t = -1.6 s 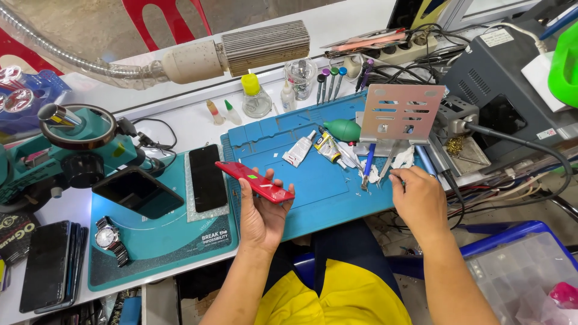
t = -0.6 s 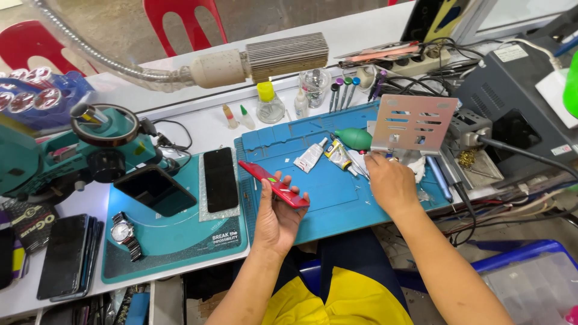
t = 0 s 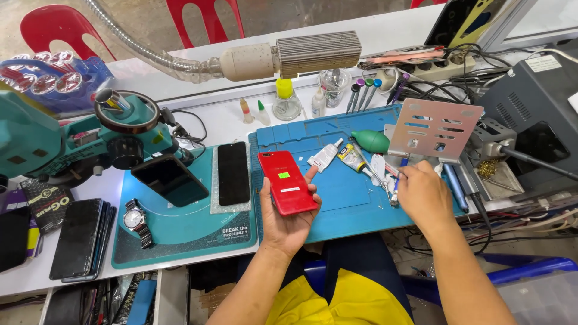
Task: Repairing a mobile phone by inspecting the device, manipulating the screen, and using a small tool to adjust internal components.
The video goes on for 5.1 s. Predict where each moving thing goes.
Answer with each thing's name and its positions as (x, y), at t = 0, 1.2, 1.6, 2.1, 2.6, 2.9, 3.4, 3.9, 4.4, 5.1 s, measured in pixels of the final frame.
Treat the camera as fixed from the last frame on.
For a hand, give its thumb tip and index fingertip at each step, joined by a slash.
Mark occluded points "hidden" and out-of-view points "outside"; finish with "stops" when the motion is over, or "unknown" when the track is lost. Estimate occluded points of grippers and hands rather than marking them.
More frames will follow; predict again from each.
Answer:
red smartphone: (287, 182) (284, 185) (277, 185) (279, 186) (277, 187) (277, 185) (276, 185) (272, 187) (273, 169) (320, 181)
flat metal pry tool with red and white label: (391, 170) (360, 188) (350, 183) (350, 202) (347, 204) (346, 203) (332, 208) (321, 213) (367, 192) (367, 173)
left hand: (263, 178)/(296, 168) (265, 185)/(295, 175) (264, 180)/(286, 177) (302, 187)/(280, 186) (305, 183)/(274, 183) (308, 183)/(275, 182) (310, 181)/(271, 174) (296, 181)/(268, 175) (288, 172)/(274, 165) (336, 191)/(316, 172)
right hand: (403, 176)/(400, 174) (367, 211)/(369, 202) (357, 200)/(357, 198) (323, 202)/(333, 201) (322, 202)/(331, 203) (325, 202)/(333, 203) (317, 200)/(327, 209) (307, 197)/(314, 209) (341, 184)/(353, 194) (339, 175)/(345, 174)

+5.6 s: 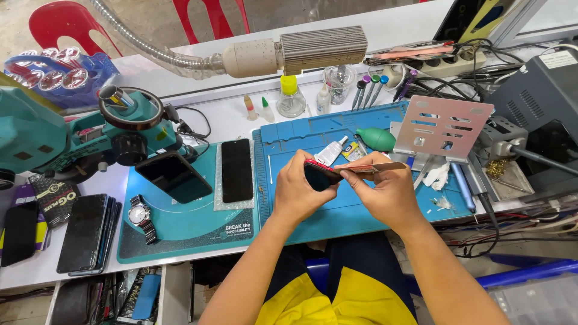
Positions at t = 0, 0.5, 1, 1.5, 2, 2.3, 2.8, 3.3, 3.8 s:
red smartphone: (321, 175) (311, 175) (311, 182) (308, 170) (300, 156) (298, 155) (303, 169) (316, 180) (318, 175)
flat metal pry tool with red and white label: (368, 168) (327, 208) (368, 166) (377, 153) (396, 159) (406, 167) (389, 174) (358, 162) (363, 159)
left hand: (338, 185)/(314, 169) (330, 178)/(305, 172) (329, 175)/(293, 160) (285, 152)/(285, 148) (248, 147)/(258, 128) (238, 150)/(246, 127) (262, 158)/(267, 149) (284, 166)/(293, 159) (287, 157)/(303, 143)
right hand: (342, 171)/(346, 168) (323, 183)/(324, 185) (332, 163)/(342, 160) (349, 147)/(360, 146) (367, 153)/(376, 152) (376, 161)/(385, 158) (356, 166)/(364, 167) (333, 157)/(339, 155) (336, 154)/(342, 152)

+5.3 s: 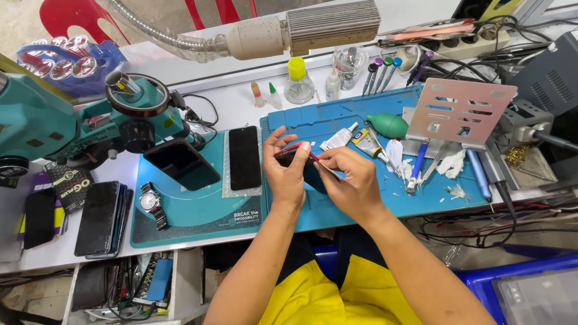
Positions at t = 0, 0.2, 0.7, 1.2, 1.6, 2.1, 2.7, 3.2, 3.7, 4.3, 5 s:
red smartphone: (307, 165) (314, 168) (306, 168) (307, 169) (306, 169) (304, 171) (307, 172) (325, 173) (328, 183) (311, 174) (308, 174)
flat metal pry tool with red and white label: (334, 172) (349, 154) (366, 174) (344, 205) (329, 203) (342, 189) (350, 200) (355, 162) (374, 188) (368, 199) (377, 180)
left hand: (308, 145)/(284, 131) (311, 147)/(281, 125) (296, 145)/(272, 130) (298, 145)/(270, 131) (298, 149)/(265, 133) (297, 151)/(266, 135) (305, 152)/(265, 140) (352, 179)/(305, 124) (345, 207)/(330, 202) (332, 179)/(304, 166) (336, 181)/(294, 161)
right hand: (315, 160)/(321, 170) (321, 162)/(328, 164) (339, 175)/(343, 172) (334, 183)/(339, 191) (329, 183)/(331, 185) (330, 177)/(334, 186) (334, 184)/(338, 193) (357, 166)/(349, 149) (354, 176)/(354, 172) (345, 185)/(333, 184) (365, 176)/(354, 172)

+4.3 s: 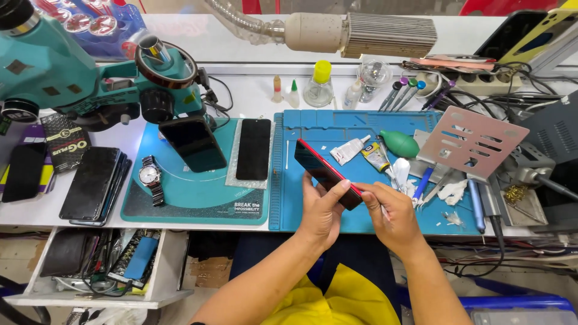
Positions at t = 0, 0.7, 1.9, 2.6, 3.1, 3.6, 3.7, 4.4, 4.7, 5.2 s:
flat metal pry tool with red and white label: (384, 208) (392, 192) (374, 190) (376, 170) (376, 170) (336, 190) (335, 188) hidden hidden hidden
left hand: (348, 183)/(318, 166) (350, 186)/(310, 159) (363, 190)/(311, 158) (371, 190)/(312, 151) (370, 192)/(315, 150) (358, 194)/(308, 162) (355, 196)/(308, 166) (336, 179)/(296, 143) (340, 184)/(306, 139) (344, 190)/(320, 140)
right hand: (364, 190)/(350, 188) (381, 186)/(370, 180) (351, 178)/(355, 182) (350, 160)/(355, 160) (350, 160)/(356, 162) (338, 164)/(339, 180) (339, 163)/(340, 181) (370, 199)/(365, 176) (354, 202)/(347, 182) (365, 200)/(358, 183)

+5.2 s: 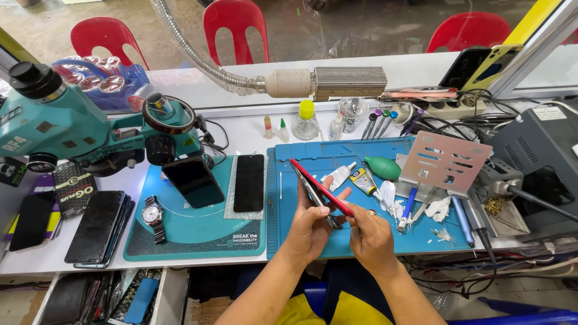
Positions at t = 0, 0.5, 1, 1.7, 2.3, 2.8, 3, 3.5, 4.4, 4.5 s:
red smartphone: (321, 192) (313, 200) (316, 206) (302, 194) (301, 192) (295, 189) (295, 190) (295, 189) (302, 192) (305, 198)
flat metal pry tool with red and white label: hidden (332, 254) (363, 194) (352, 216) (334, 214) (360, 199) (349, 208) (368, 200) (370, 199) (363, 209)
left hand: (328, 209)/(305, 167) (285, 190)/(329, 177) (330, 208)/(294, 164) (311, 191)/(272, 164) (320, 183)/(275, 169) (311, 176)/(261, 171) (315, 181)/(261, 174) (306, 178)/(256, 172) (326, 195)/(275, 175) (333, 202)/(291, 180)
right hand: (351, 218)/(343, 203) (325, 242)/(326, 219) (346, 185)/(336, 185) (337, 209)/(328, 212) (334, 205)/(334, 205) (339, 199)/(337, 192) (336, 196)/(333, 196) (353, 197)/(347, 200) (375, 208)/(372, 187) (353, 205)/(350, 203)

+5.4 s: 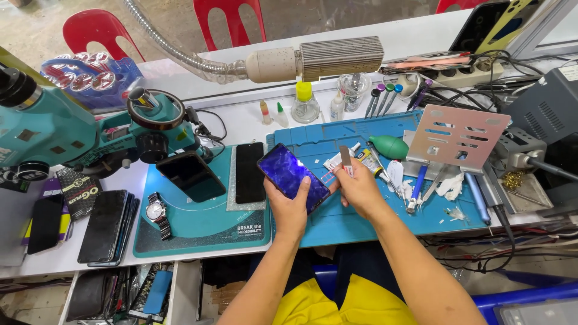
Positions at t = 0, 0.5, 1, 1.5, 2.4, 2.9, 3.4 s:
red smartphone: (293, 178) (258, 181) (332, 175) (326, 190) (326, 190) (332, 190) (331, 189)
flat metal pry tool with red and white label: (347, 164) (294, 173) hidden hidden hidden (291, 174) (291, 174)
left hand: (309, 179)/(273, 168) (271, 181)/(243, 165) (317, 185)/(291, 157) (337, 199)/(293, 164) (338, 204)/(295, 164) (340, 209)/(302, 166) (334, 207)/(304, 164)
right hand: (336, 169)/(335, 173) (302, 171)/(303, 174) (349, 182)/(361, 176) (331, 216)/(329, 195) (343, 215)/(337, 196) (364, 207)/(354, 195) (369, 203)/(361, 194)

